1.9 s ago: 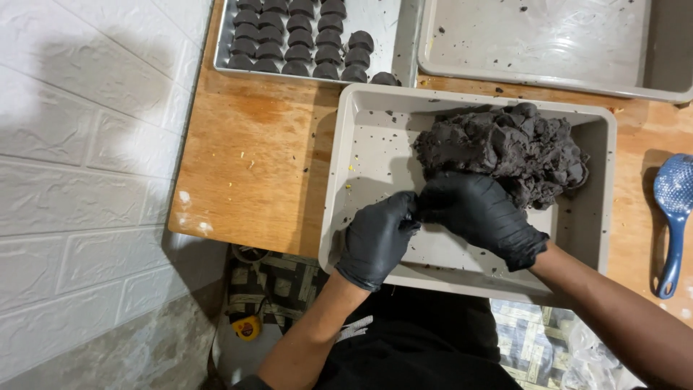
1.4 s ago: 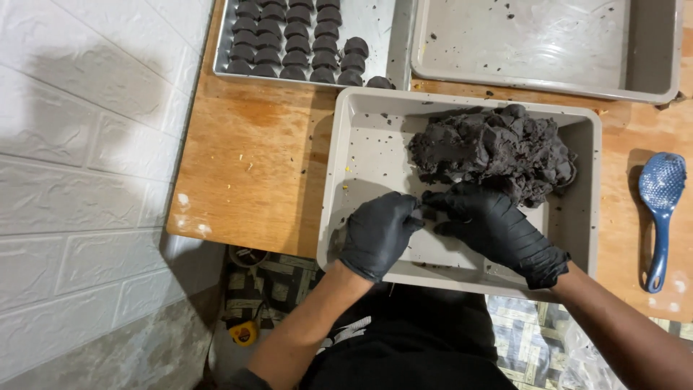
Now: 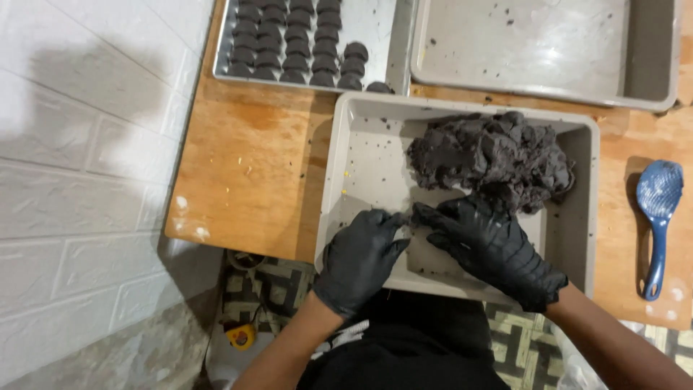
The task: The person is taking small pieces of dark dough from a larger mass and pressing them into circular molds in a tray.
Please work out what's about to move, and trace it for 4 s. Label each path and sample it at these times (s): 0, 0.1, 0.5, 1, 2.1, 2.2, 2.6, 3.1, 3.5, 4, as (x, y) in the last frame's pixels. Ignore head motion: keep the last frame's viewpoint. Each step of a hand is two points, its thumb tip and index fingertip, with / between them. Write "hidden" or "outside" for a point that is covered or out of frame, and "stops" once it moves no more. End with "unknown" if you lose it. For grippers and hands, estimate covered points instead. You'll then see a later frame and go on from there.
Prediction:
crescent-shaped metal cutter: (409, 218) (410, 218) (427, 218) (423, 218) (419, 219) (419, 219) (416, 218) (411, 217) (409, 221) (406, 221)
small dark dough piece: (413, 218) (412, 218) (428, 219) (424, 219) (422, 219) (421, 219) (419, 219) (414, 216) stops
left hand: (412, 241)/(405, 215) (410, 244)/(401, 217) (447, 277)/(427, 205) (422, 226)/(414, 213) (415, 220)/(409, 221) (417, 220)/(413, 215) (415, 228)/(409, 226) (409, 230)/(401, 231) (409, 228)/(396, 235) (411, 236)/(395, 231)
right hand: (434, 234)/(425, 214) (430, 238)/(414, 212) (460, 245)/(482, 181) (455, 251)/(454, 210) (429, 232)/(426, 218) (434, 230)/(433, 216) (436, 238)/(428, 220) (427, 249)/(421, 218) (426, 249)/(421, 218) (427, 240)/(410, 214)

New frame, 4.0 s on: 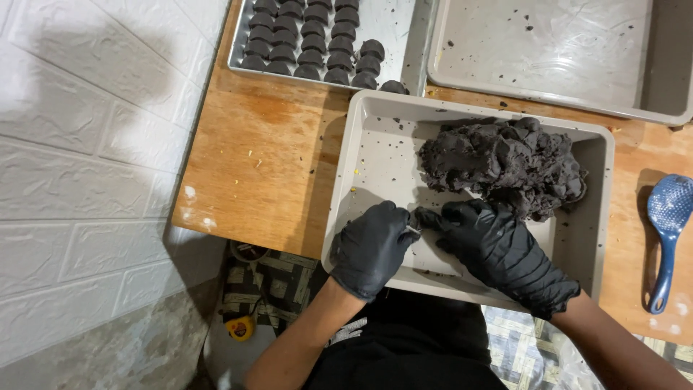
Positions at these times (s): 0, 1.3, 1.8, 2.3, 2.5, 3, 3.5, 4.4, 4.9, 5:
crescent-shaped metal cutter: (416, 222) hidden (419, 223) (419, 220) (423, 219) (428, 221) (431, 216) (439, 223) (400, 192) (391, 192)
small dark dough piece: (420, 219) hidden (426, 223) (426, 220) (431, 220) (433, 222) (434, 216) (439, 225) (429, 227) (429, 227)
left hand: (421, 237)/(404, 231) (401, 238)/(406, 201) (411, 244)/(411, 207) (418, 242)/(413, 206) (420, 240)/(414, 208) (425, 234)/(418, 212) (430, 225)/(422, 228) (430, 234)/(425, 217) (391, 194)/(384, 182) (380, 196)/(373, 186)
right hand: (436, 242)/(421, 215) (414, 232)/(413, 203) (447, 245)/(436, 218) (438, 252)/(434, 223) (446, 247)/(441, 210) (443, 239)/(441, 208) (437, 235)/(439, 226) (439, 237)/(445, 230) (435, 228)/(432, 207) (423, 232)/(424, 206)

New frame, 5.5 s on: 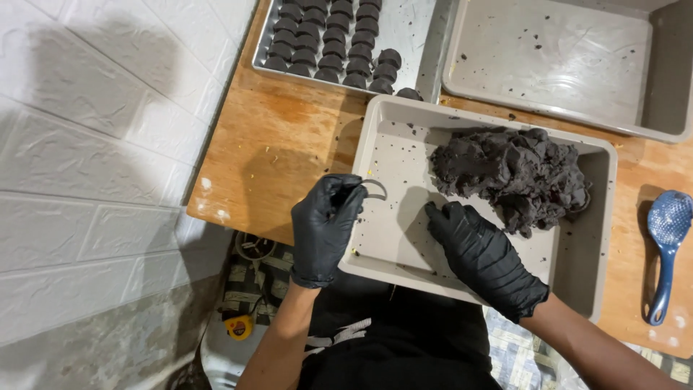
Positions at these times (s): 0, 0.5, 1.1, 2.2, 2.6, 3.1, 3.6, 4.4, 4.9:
crescent-shaped metal cutter: (372, 190) (344, 176) (336, 170) (411, 191) (472, 227) (450, 221) (442, 221) stops
small dark dough piece: (433, 220) (418, 143) (404, 73) (412, 84) stops
left hand: (362, 188)/(356, 179) (331, 180)/(327, 172) (323, 174)/(320, 165) (395, 191)/(396, 182) (457, 225)/(470, 203) (440, 219)/(446, 202) (437, 224)/(435, 209) (449, 231)/(442, 205) (438, 236)/(437, 214)
right hand: (440, 235)/(432, 202) (440, 153)/(417, 112) (401, 79)/(404, 73) (543, 245)/(543, 208) (541, 236)/(544, 203) (534, 240)/(518, 208) (484, 239)/(498, 213) (533, 267)/(520, 251) (483, 228)/(477, 211)

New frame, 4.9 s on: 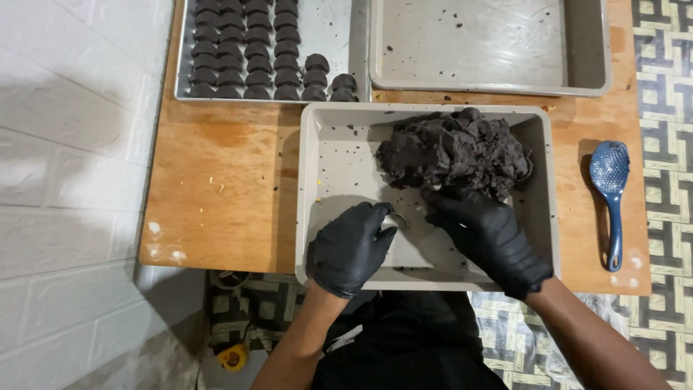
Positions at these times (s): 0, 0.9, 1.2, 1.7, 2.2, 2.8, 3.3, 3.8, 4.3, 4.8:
small dark dough piece: hidden hidden hidden (412, 217) (425, 197) (429, 217) (393, 220) stops
left hand: (394, 231)/(389, 210) (393, 229)/(384, 208) (391, 229)/(382, 211) (389, 232)/(381, 213) (391, 231)/(380, 212) (385, 231)/(383, 216) (395, 228)/(380, 224) (393, 231)/(388, 213) (410, 258)/(395, 213) (398, 255)/(385, 218)
right hand: (433, 216)/(424, 200) (436, 210)/(427, 196) (405, 204)/(397, 187) (418, 232)/(414, 215) (435, 204)/(430, 197) (439, 238)/(432, 215) (396, 228)/(386, 208) (396, 223)/(389, 204) (425, 209)/(418, 196) (405, 221)/(401, 203)

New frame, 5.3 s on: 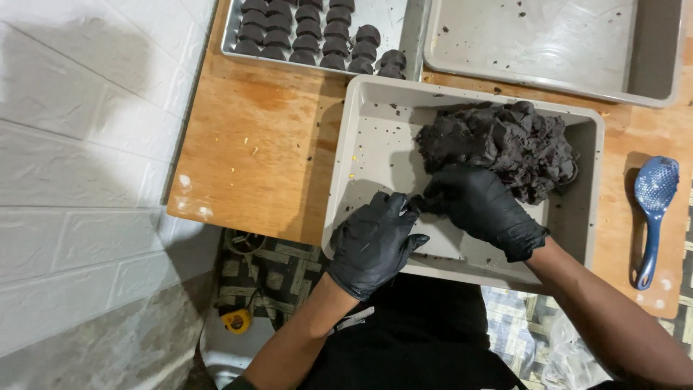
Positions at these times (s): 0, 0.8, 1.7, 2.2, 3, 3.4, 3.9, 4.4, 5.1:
crescent-shaped metal cutter: (417, 204) (429, 205) (417, 213) (416, 211) (431, 206) (434, 209) (434, 209) (433, 206) (430, 204)
small dark dough piece: (420, 203) (434, 205) (424, 208) (419, 209) (434, 206) stops
left hand: (429, 238)/(421, 207) (428, 215)/(424, 207) (434, 258)/(411, 212) (443, 268)/(415, 210) (454, 257)/(409, 194) (434, 249)/(419, 187) (419, 230)/(406, 186) (417, 218)/(403, 220) (399, 201)/(389, 192)
right hand: (431, 202)/(423, 184) (442, 218)/(436, 205) (428, 229)/(431, 206) (426, 224)/(422, 197) (444, 234)/(428, 214) (451, 225)/(433, 186) (439, 227)/(438, 179) (451, 222)/(452, 215) (442, 234)/(429, 212)

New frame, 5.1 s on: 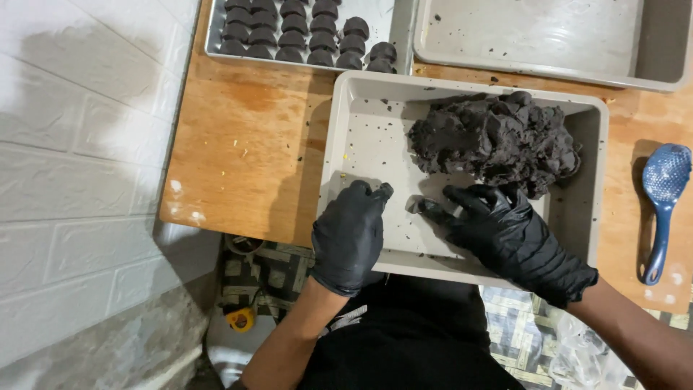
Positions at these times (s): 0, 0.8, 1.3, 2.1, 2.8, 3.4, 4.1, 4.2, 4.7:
crescent-shaped metal cutter: (421, 206) (423, 209) (423, 204) (427, 204) (384, 176) (377, 185) (379, 187) (378, 187) (373, 195)
small dark dough piece: (426, 206) (426, 209) (426, 205) (429, 205) (422, 206) (410, 197) (412, 199) (414, 199) (418, 82)
left hand: (389, 204)/(378, 195) (410, 220)/(405, 198) (419, 213)/(416, 207) (420, 217)/(416, 206) (373, 180)/(361, 169) (369, 183)/(359, 178) (374, 185)/(364, 179) (370, 185)/(360, 179) (366, 198)/(365, 188)
right hand: (434, 236)/(421, 214) (436, 229)/(437, 199) (425, 219)/(431, 208) (429, 223)/(437, 213) (429, 220)/(427, 197) (419, 213)/(408, 195) (423, 217)/(408, 197) (423, 217)/(413, 199) (427, 102)/(413, 72)

